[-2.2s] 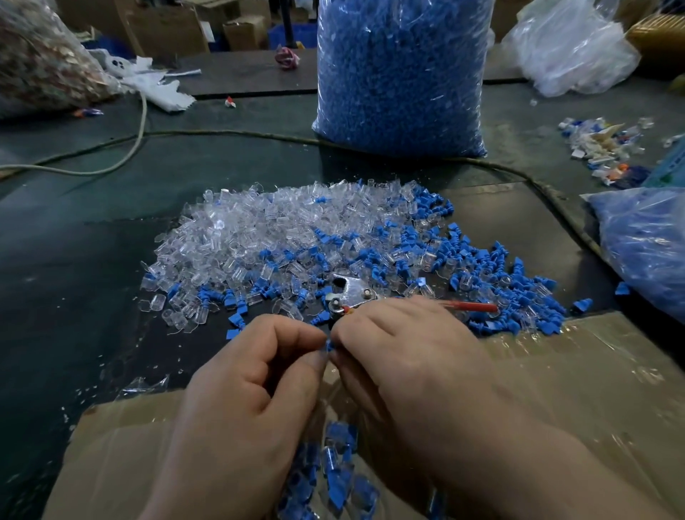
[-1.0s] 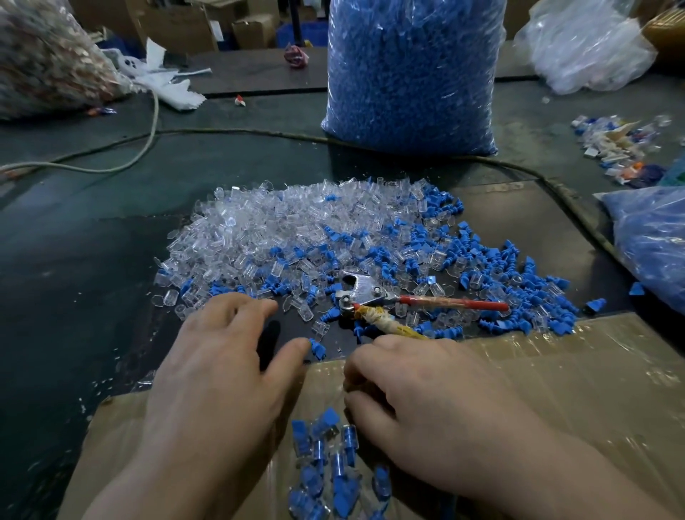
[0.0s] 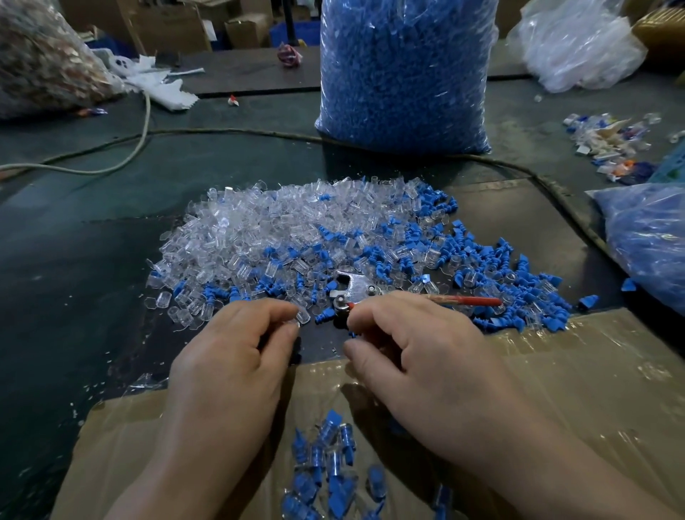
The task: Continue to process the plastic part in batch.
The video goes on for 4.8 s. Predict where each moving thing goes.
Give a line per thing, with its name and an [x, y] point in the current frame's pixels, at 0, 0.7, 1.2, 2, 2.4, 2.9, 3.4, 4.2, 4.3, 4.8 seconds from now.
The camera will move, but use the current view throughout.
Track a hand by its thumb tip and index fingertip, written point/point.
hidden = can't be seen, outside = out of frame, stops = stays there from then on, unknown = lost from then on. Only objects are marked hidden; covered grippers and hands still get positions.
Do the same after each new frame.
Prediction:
metal pliers with red and yellow handles: [370, 291] [370, 291] [370, 291] [370, 291] [370, 291] [370, 291] [370, 291] [370, 291] [370, 291] [358, 304]
small clear plastic shell: hidden hidden [318, 346] [349, 359] [313, 330] [330, 343] [323, 330] hidden hidden hidden
small blue plastic part: hidden hidden hidden hidden hidden hidden [345, 323] [320, 334] [321, 337] [314, 333]
left hand: [296, 327]/[304, 311] [288, 325]/[289, 328] [313, 345]/[317, 335] [343, 361]/[345, 353] [302, 333]/[317, 322] [325, 338]/[332, 334] [328, 333]/[315, 331] [321, 344]/[316, 332] [319, 351]/[316, 338] [314, 345]/[308, 337]
right hand: [345, 345]/[342, 333] [341, 345]/[342, 341] [339, 351]/[343, 344] [342, 355]/[329, 327] [346, 356]/[341, 346] [339, 369]/[317, 337] [351, 330]/[342, 312] [356, 344]/[351, 259] [369, 339]/[385, 245] [377, 341]/[372, 281]

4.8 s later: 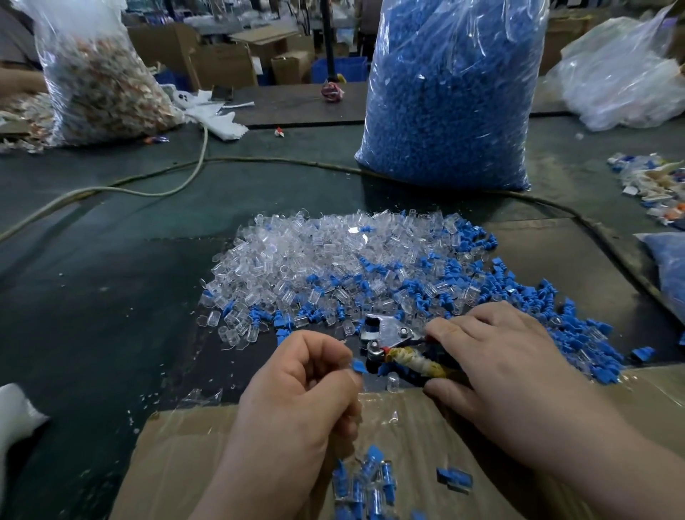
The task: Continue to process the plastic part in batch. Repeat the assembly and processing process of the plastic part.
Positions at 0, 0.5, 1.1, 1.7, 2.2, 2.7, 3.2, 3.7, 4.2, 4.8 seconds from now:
metal pliers with red and yellow handles: [402, 341] [405, 349] [402, 362] [412, 346] [400, 351] stops
small blue plastic part: [358, 366] [341, 344] [347, 348] [357, 375] [376, 379] [385, 397] hidden hidden hidden hidden
left hand: [355, 378]/[353, 370] [353, 361]/[337, 347] [358, 368]/[343, 357] [351, 379]/[359, 373] [370, 351]/[374, 361] [380, 397]/[377, 391] [386, 418]/[377, 415] [308, 372]/[321, 368] [354, 370]/[372, 342] [361, 377]/[357, 357]
right hand: [419, 379]/[411, 316] [421, 400]/[407, 344] [412, 410]/[397, 372] [404, 384]/[410, 326] [389, 382]/[385, 391] [399, 369]/[418, 419] [385, 402]/[366, 367] [386, 405]/[376, 398] [396, 393]/[391, 366] [396, 380]/[383, 372]

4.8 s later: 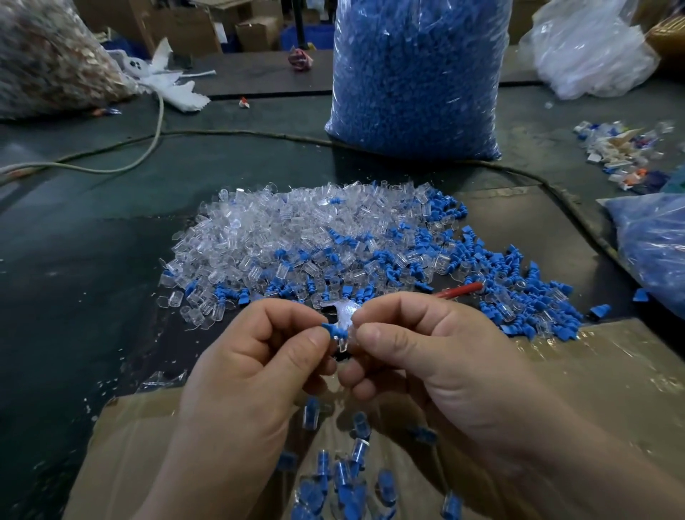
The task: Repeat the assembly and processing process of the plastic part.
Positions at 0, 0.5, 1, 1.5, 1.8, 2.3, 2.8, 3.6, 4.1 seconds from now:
metal pliers with red and yellow handles: [347, 311] [347, 311] [347, 311] [347, 311] [347, 311] [367, 331] [366, 291] [354, 325] [370, 311]
small blue plastic part: [334, 331] [344, 345] [340, 335] [334, 338] [318, 330] [306, 320] [305, 314] [303, 319] [339, 348]
left hand: [326, 345]/[323, 325] [341, 365]/[335, 332] [335, 357]/[342, 329] [350, 363]/[335, 325] [345, 365]/[314, 341] [307, 335]/[305, 332] [321, 336]/[300, 323] [314, 342]/[299, 320] [337, 355]/[336, 341]
right hand: [360, 345]/[349, 339] [353, 342]/[340, 340] [351, 344]/[345, 339] [347, 347]/[340, 337] [359, 346]/[359, 264] [378, 367]/[375, 302] [383, 343]/[388, 312] [381, 372]/[355, 323] [372, 346]/[386, 288]

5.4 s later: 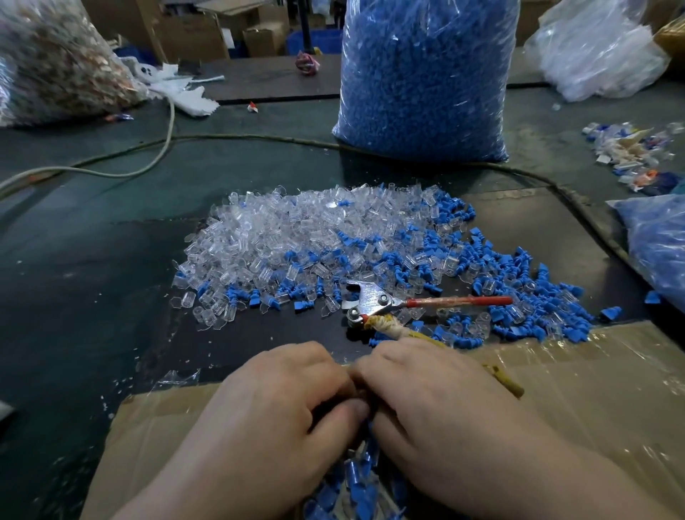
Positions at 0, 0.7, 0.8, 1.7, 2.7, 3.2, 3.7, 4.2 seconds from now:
small clear plastic shell: hidden hidden hidden [267, 308] [333, 356] [349, 353] [355, 359] [336, 346]
left hand: [366, 403]/[348, 408] [303, 366]/[325, 342] [308, 364]/[329, 347] [276, 316]/[265, 288] [332, 357]/[328, 360] [342, 353]/[351, 344] [350, 354]/[349, 350] [326, 346]/[331, 340]
right hand: [356, 400]/[353, 393] [358, 393]/[327, 393] [360, 394]/[326, 395] [359, 366]/[341, 341] [349, 369]/[346, 370] [355, 362]/[342, 342] [352, 382]/[342, 352] [338, 397]/[329, 365]

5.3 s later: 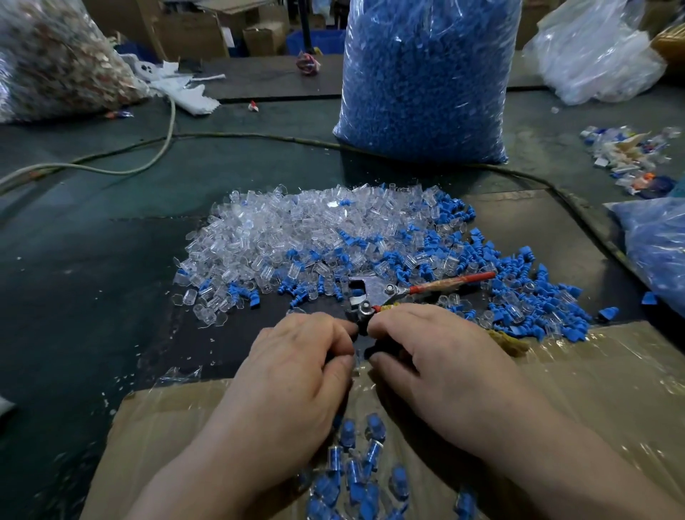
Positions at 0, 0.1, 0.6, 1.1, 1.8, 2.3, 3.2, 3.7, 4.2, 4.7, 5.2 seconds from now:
metal pliers with red and yellow handles: [390, 294] [390, 294] [390, 294] [390, 294] [390, 294] [390, 294] [390, 294] [391, 295] [371, 314] stops
small clear plastic shell: hidden hidden [351, 361] [332, 352] [338, 337] hidden hidden hidden hidden hidden hidden
small blue plastic part: hidden hidden hidden hidden [342, 349] [350, 353] [335, 337] [333, 331] [326, 320] [317, 307] [318, 303]
left hand: [353, 348]/[351, 359] [354, 356]/[359, 355] [348, 354]/[349, 347] [316, 348]/[332, 345] [335, 343]/[337, 331] [341, 346]/[343, 341] [333, 351]/[325, 340] [328, 340]/[327, 334] [311, 329]/[303, 316] [316, 327]/[310, 312] [323, 330]/[311, 310]
right hand: [364, 350]/[353, 325] [361, 354]/[352, 331] [351, 373]/[343, 346] [326, 382]/[338, 367] [339, 356]/[336, 346] [346, 361]/[339, 353] [393, 334]/[394, 249] [398, 332]/[403, 271] [403, 374]/[381, 308] [399, 371]/[374, 299] [402, 371]/[378, 309]

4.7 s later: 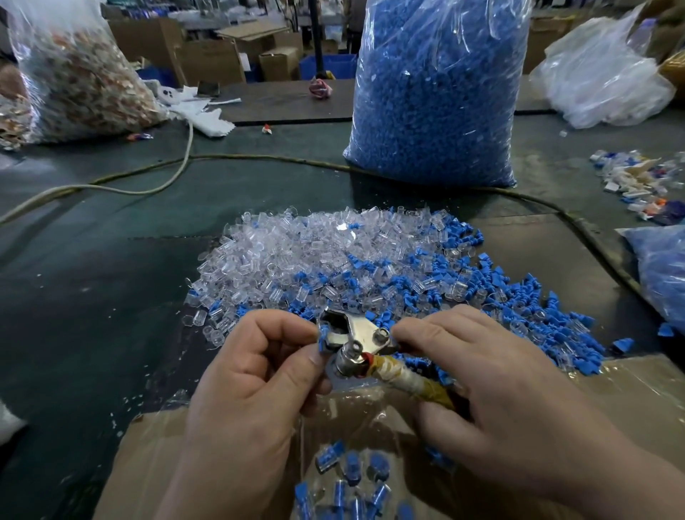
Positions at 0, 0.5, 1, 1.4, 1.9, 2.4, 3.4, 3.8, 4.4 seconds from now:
metal pliers with red and yellow handles: [380, 347] [380, 351] [385, 344] [380, 332] [379, 352] stops
small blue plastic part: [323, 337] [324, 334] [337, 361] [360, 378] [361, 390] hidden hidden hidden hidden
heap of loose blue plastic parts: [529, 311] [529, 311] [529, 311] [529, 311] [529, 311] [529, 311] [513, 301] [463, 307] [491, 315]
left hand: [322, 357]/[316, 341] [328, 362]/[317, 340] [333, 372]/[335, 366] [357, 384]/[360, 363] [356, 346]/[349, 379] [381, 409]/[371, 406] [330, 361]/[314, 340] [325, 351]/[301, 318] [318, 350]/[300, 294]
right hand: [403, 405]/[379, 329] [407, 405]/[384, 338] [397, 397]/[395, 335] [369, 390]/[381, 366] [368, 375]/[381, 392] [363, 406]/[387, 421] [478, 288]/[530, 257] [390, 285]/[427, 247] [361, 328]/[365, 294]

